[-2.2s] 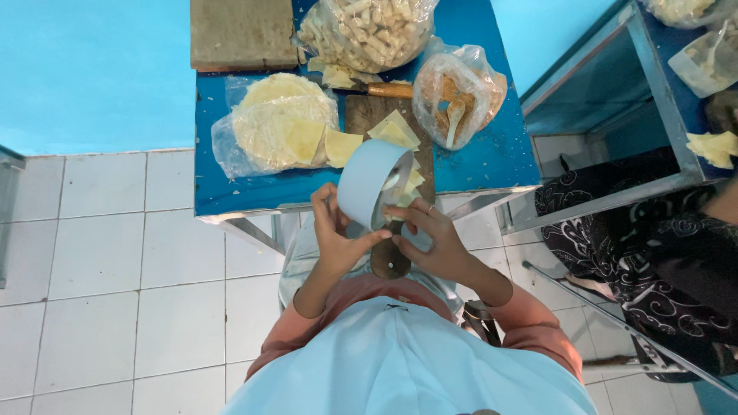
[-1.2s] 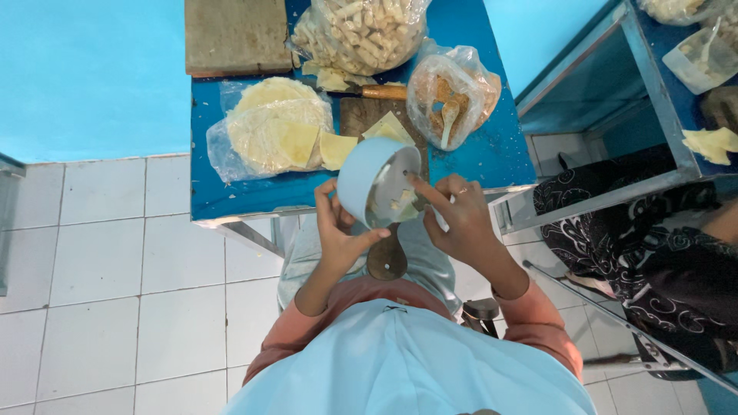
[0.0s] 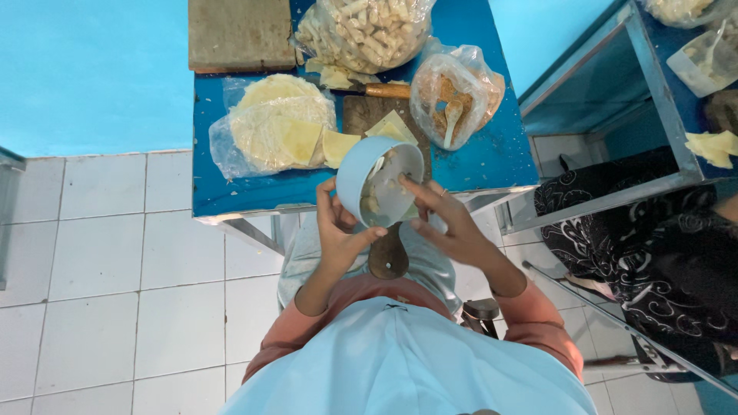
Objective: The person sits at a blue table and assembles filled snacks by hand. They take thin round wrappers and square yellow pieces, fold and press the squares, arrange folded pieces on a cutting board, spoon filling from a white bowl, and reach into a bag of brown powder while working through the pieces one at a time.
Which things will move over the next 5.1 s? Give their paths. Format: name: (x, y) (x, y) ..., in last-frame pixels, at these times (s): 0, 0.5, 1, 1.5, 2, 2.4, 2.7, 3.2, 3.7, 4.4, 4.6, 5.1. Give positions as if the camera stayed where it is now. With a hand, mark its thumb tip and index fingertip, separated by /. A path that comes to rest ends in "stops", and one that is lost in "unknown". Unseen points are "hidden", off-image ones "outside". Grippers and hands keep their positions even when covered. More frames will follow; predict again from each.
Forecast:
left hand: (384, 231)/(346, 180) (382, 231)/(338, 180) (392, 237)/(342, 187) (383, 233)/(331, 186) (377, 229)/(330, 180) (378, 231)/(335, 181) (375, 249)/(333, 186) (377, 254)/(330, 194) (378, 249)/(331, 190) (379, 249)/(330, 192) (378, 248)/(331, 191) (381, 242)/(331, 189)
right hand: (411, 227)/(403, 181) (414, 220)/(415, 182) (439, 222)/(398, 200) (407, 241)/(399, 193) (412, 216)/(408, 184) (410, 235)/(395, 208) (403, 252)/(384, 206) (401, 271)/(374, 229) (393, 251)/(387, 203) (397, 239)/(391, 206) (398, 246)/(395, 214) (394, 224)/(394, 188)

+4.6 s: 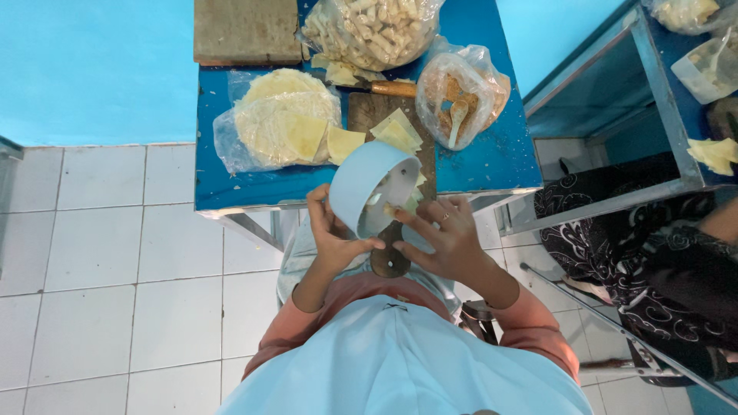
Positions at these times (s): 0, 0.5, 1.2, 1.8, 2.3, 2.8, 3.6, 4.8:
light blue bowl: (375, 188) (374, 185) (377, 183) (477, 154) (489, 152) stops
left hand: (380, 247)/(333, 188) (382, 240)/(334, 185) (387, 236)/(335, 184) (461, 154)/(459, 149) (475, 137)/(462, 147) (377, 214)/(383, 193) (388, 219)/(391, 198) (390, 217)/(393, 197)
right hand: (400, 244)/(398, 213) (396, 223)/(397, 187) (402, 235)/(391, 209) (590, 206)/(557, 161) (576, 207)/(546, 166) (411, 203)/(404, 180) (404, 215)/(393, 187) (403, 173)/(402, 141)

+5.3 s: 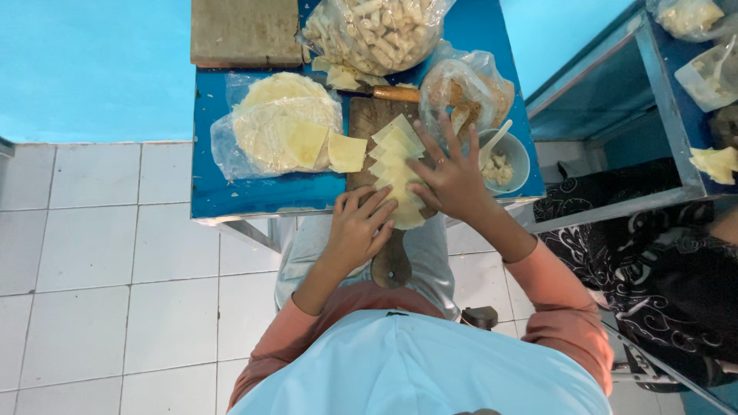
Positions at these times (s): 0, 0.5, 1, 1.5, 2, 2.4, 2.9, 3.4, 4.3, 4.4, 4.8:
right hand: (408, 187)/(410, 161) (400, 177)/(405, 150) (394, 177)/(403, 137) (414, 141)/(399, 133) (402, 154)/(403, 131) (401, 152)/(401, 133) (402, 150)/(405, 121) (400, 148)/(404, 123) (463, 178)/(524, 122) (471, 178)/(535, 123) (446, 141)/(471, 104)

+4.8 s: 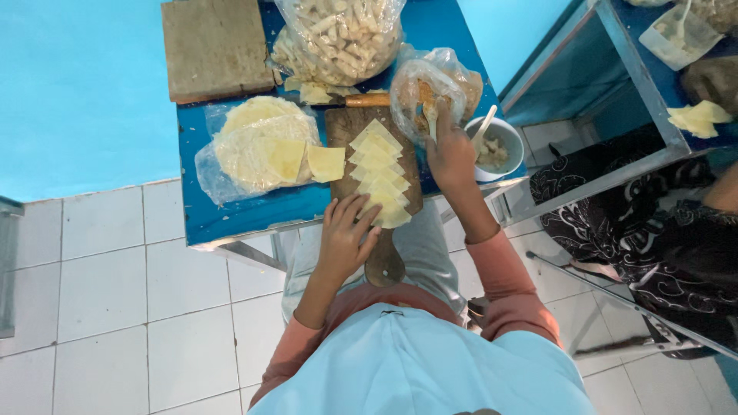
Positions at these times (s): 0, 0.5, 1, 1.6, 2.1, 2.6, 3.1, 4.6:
powder-coated white plastic spoon: (431, 119) (449, 120) (447, 120) (444, 123) (420, 175) (394, 214) (442, 130) (434, 123)
left hand: (378, 230)/(379, 207) (373, 226)/(365, 205) (371, 223)/(359, 206) (366, 227)/(361, 213) (364, 218)/(365, 202) (363, 216)/(363, 211) (370, 222)/(371, 215) (375, 233)/(375, 218)
right hand: (428, 138)/(444, 98) (455, 123)/(459, 91) (468, 121)/(483, 97) (470, 120)/(485, 96) (455, 172)/(464, 145) (429, 228)/(437, 222) (451, 154)/(464, 125) (390, 223)/(384, 201)

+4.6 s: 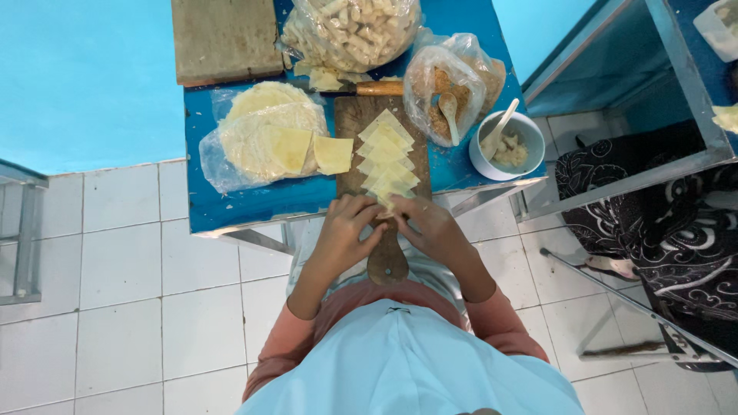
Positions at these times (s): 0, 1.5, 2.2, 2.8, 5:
yellow wrapper piece: (387, 207) (387, 199) (386, 194) (385, 186) hidden
left hand: (382, 228)/(381, 213) (382, 210)/(384, 202) (376, 204)/(381, 195) (376, 190)/(379, 183) (354, 198)/(341, 174)
right hand: (397, 218)/(392, 196) (397, 208)/(389, 179) (392, 199)/(385, 171) (392, 185)/(383, 162) unknown

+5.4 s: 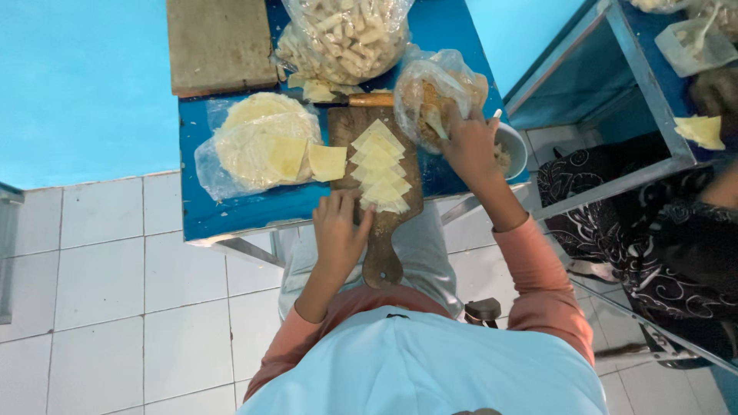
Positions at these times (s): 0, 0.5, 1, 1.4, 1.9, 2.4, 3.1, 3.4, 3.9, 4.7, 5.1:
powder-coated white plastic spoon: (437, 124) (455, 119) (445, 117) (442, 137) (402, 198) (399, 197) (435, 127) stops
left hand: (371, 208)/(359, 193) (368, 210)/(363, 206) (372, 201)/(362, 183) (369, 200)/(365, 194) (365, 202)/(363, 194) (367, 200)/(363, 191) (372, 207)/(374, 197) (374, 210)/(377, 202) (377, 209)/(376, 196) (378, 212)/(379, 202) (374, 203)/(375, 197)
right hand: (441, 142)/(449, 104) (459, 123)/(458, 97) (472, 114)/(482, 91) (476, 138)/(484, 111) (432, 202)/(437, 186) (432, 207)/(439, 200) (423, 178)/(432, 150) (397, 213)/(405, 178) (387, 209)/(387, 180) (390, 206)/(391, 178) (388, 202)/(386, 172)

